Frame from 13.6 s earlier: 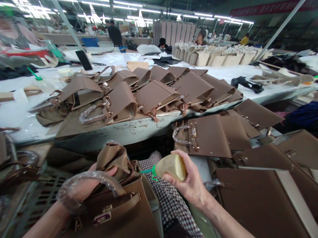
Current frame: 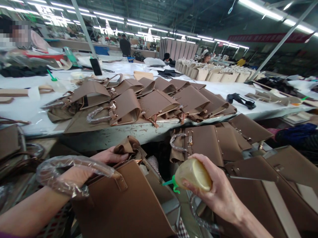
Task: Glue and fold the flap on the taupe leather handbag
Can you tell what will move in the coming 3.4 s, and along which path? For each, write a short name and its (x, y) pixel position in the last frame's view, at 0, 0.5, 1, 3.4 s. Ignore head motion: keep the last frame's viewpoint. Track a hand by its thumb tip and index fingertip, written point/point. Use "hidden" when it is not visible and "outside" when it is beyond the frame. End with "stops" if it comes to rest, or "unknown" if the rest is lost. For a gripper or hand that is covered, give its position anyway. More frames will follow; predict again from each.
glue bottle with green nozzle: (192, 175) (200, 182) (204, 177) (173, 197)
right hand: (184, 182)/(189, 159) (192, 187)/(196, 167) (202, 177)/(201, 166) (168, 202)/(173, 183)

